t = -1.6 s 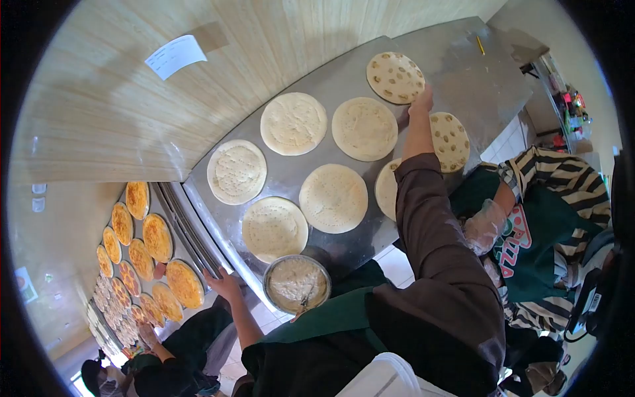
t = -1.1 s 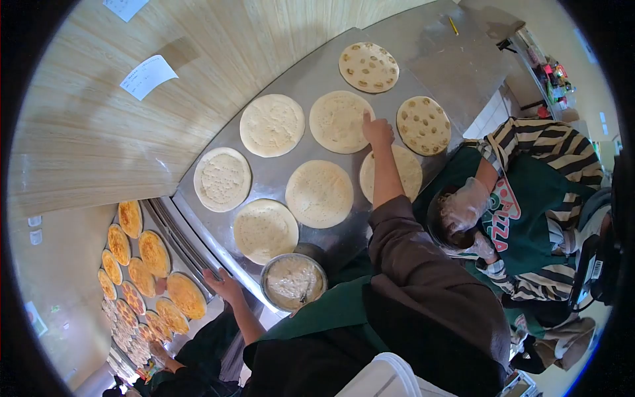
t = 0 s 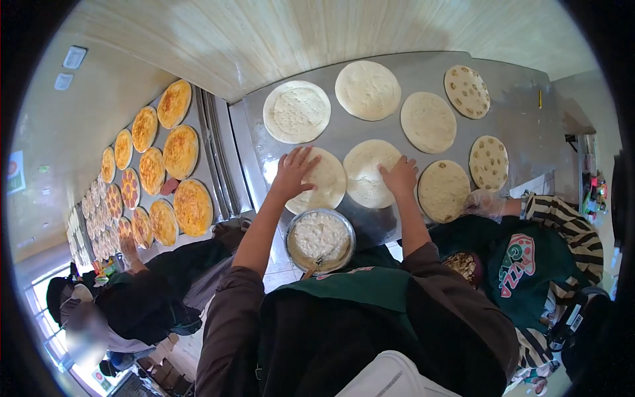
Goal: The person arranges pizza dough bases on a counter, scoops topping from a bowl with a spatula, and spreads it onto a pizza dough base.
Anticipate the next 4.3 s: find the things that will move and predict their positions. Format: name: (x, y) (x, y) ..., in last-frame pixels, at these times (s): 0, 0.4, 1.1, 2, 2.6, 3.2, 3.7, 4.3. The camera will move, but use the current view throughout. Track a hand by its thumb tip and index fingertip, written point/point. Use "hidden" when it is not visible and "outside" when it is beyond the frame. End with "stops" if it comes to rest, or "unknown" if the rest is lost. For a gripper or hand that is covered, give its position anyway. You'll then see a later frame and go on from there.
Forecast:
pizza base with creamy spread: (429, 122) (429, 122) (429, 122) (385, 138) hidden hidden hidden hidden
plain pizza dough base: (367, 90) (366, 90) (349, 97) stops
plain pizza dough base: (374, 174) (360, 177) stops
metal spatula with wooden handle: (314, 268) (314, 268) (314, 268) (314, 268) (313, 270) (361, 261) (340, 264) (352, 261)
left hand: (314, 189)/(320, 157) (302, 158)/(297, 131) (283, 176)/(272, 159) (287, 181)/(293, 166) unknown
right hand: (381, 169)/(404, 160) (373, 97)/(393, 79) (467, 125)/(457, 131) (429, 146)/(411, 128) (281, 305)/(293, 299) (372, 296)/(382, 290) (350, 291)/(354, 281) (368, 291)/(366, 286)

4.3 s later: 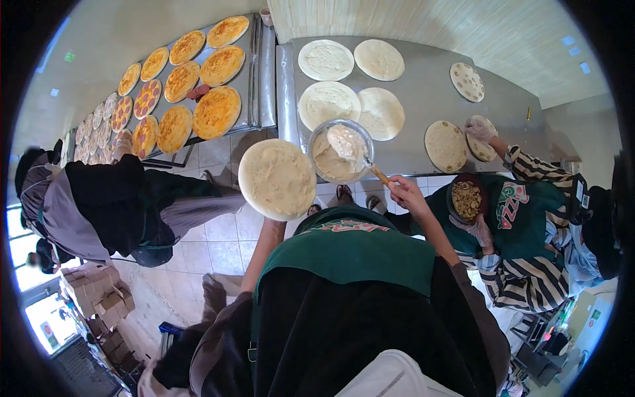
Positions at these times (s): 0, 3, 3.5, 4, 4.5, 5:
pizza base with creamy spread: hidden hidden hidden (290, 148) (314, 133) (322, 138)
metal spatula with wooden handle: (371, 167) (353, 166) (355, 165) (378, 159) (360, 137) (336, 145)
right hand: (390, 185)/(386, 185) (389, 137)/(387, 130) (366, 185)/(365, 190) (397, 173)/(395, 185) (372, 164)/(373, 156) (361, 168)/(362, 153)

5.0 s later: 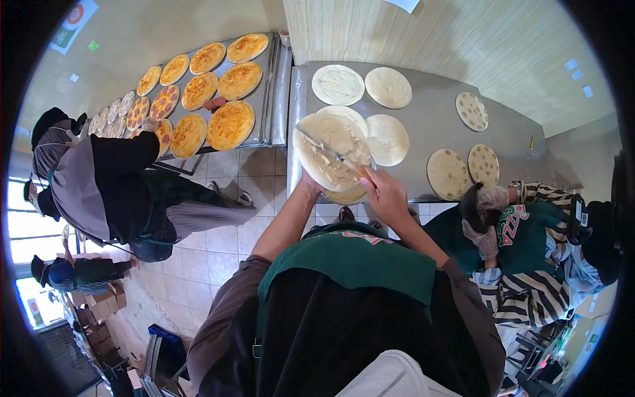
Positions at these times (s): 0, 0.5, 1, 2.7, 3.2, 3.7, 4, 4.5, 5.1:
pizza base with creamy spread: (330, 152) (330, 147) (309, 135) hidden hidden hidden (338, 166) stops
metal spatula with wooden handle: (342, 160) (370, 152) (378, 172) (367, 189) (368, 195) (348, 182) (348, 185) (359, 168) (365, 166)
left hand: (306, 137)/(336, 128) (308, 131)/(333, 125) (283, 129)/(308, 114) unknown
right hand: (365, 180)/(366, 167) (391, 170)/(390, 156) (402, 185)/(401, 169) (387, 199)/(389, 201) (387, 204)/(378, 218) (375, 202)/(375, 190) (370, 207)/(369, 197) (373, 197)/(374, 182) (375, 191)/(378, 178)

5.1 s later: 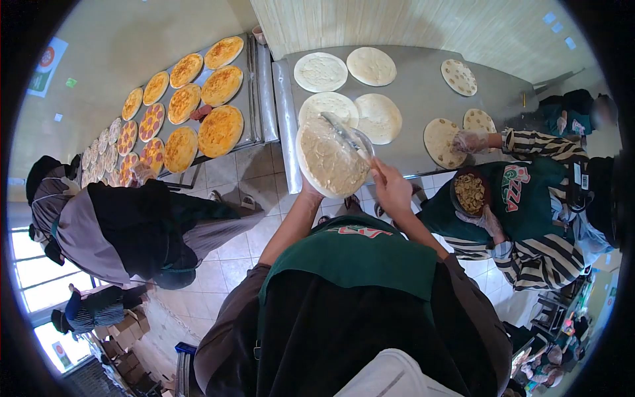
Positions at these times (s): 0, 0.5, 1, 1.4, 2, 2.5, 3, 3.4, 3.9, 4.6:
pizza base with creamy spread: (332, 157) (331, 162) hidden hidden hidden (308, 144) (318, 147) (318, 142) (316, 133) (303, 123)
metal spatula with wooden handle: (359, 151) (353, 165) (380, 146) (382, 168) (371, 182) (367, 143) (339, 148) (341, 156) (352, 156) (378, 161)
right hand: (373, 175)/(374, 160) (376, 184)/(377, 169) (401, 162)/(401, 152) (399, 185)/(398, 173) (394, 197)/(393, 186) (384, 170)/(384, 159) (360, 168)/(360, 154) (370, 170)/(365, 155) (381, 166)/(376, 155) (400, 176)/(398, 161)

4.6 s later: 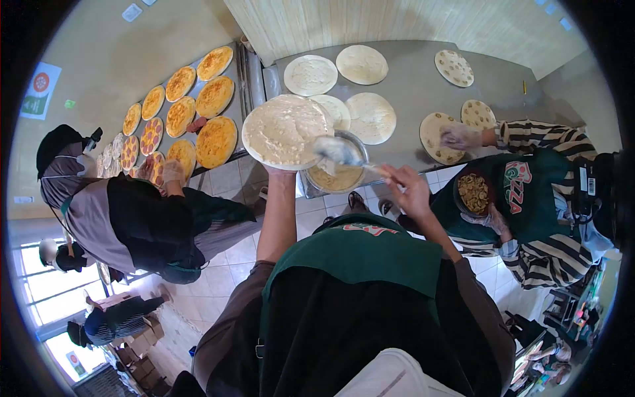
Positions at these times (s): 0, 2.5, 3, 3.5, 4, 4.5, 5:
pizza base with creamy spread: (288, 132) hidden hidden hidden (295, 142) (294, 143) (277, 140)
metal spatula with wooden handle: (366, 166) (358, 133) (368, 139) (317, 124) (315, 163) (327, 163) (355, 150)
right hand: (389, 180)/(387, 165) (378, 148)/(372, 142) (385, 159)/(379, 152) (341, 150)/(341, 135) (349, 172)/(348, 158) (357, 180)/(354, 162) (380, 173)/(379, 156)

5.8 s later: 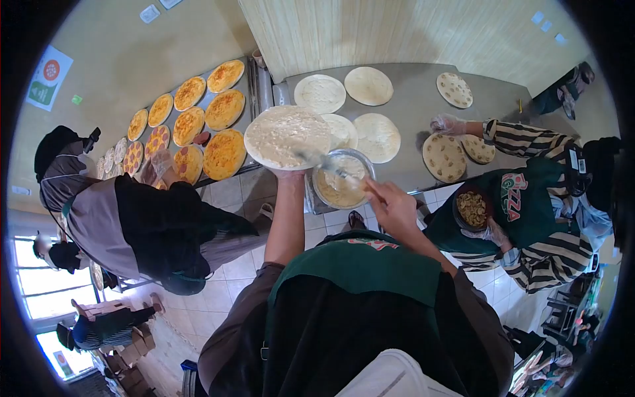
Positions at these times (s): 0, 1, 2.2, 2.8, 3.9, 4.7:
pizza base with creamy spread: (288, 138) (403, 93) (423, 99) stops
plain pizza dough base: (368, 86) (368, 86) (373, 74) (327, 145) (305, 218) (322, 170)
metal spatula with wooden handle: (344, 176) (432, 116) (438, 109) (376, 113) (354, 207) (372, 193)
left hand: (258, 144)/(278, 120) (381, 82)/(401, 78) (373, 76)/(370, 78) (296, 126)/(331, 113) (285, 215)/(305, 201) (300, 166)/(320, 151)
right hand: (372, 191)/(370, 174) (444, 137)/(423, 136) (446, 121)/(431, 122) (364, 139)/(365, 126) (369, 213)/(366, 224) (387, 211)/(384, 194)

